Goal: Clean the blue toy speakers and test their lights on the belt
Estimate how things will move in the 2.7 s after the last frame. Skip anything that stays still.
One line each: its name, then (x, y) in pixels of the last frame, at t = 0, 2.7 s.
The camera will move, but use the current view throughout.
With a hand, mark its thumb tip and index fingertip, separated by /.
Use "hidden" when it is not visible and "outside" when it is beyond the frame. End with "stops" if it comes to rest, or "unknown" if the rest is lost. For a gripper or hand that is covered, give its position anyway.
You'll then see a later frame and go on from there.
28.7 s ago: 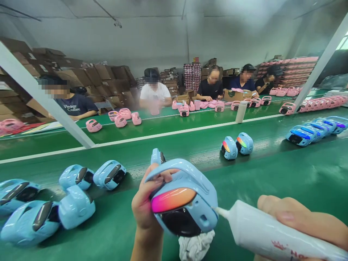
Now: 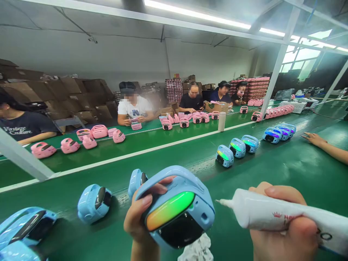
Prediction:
blue toy speaker: (175, 208) (195, 183)
left hand: (149, 195)/(160, 196) (184, 177)/(186, 186)

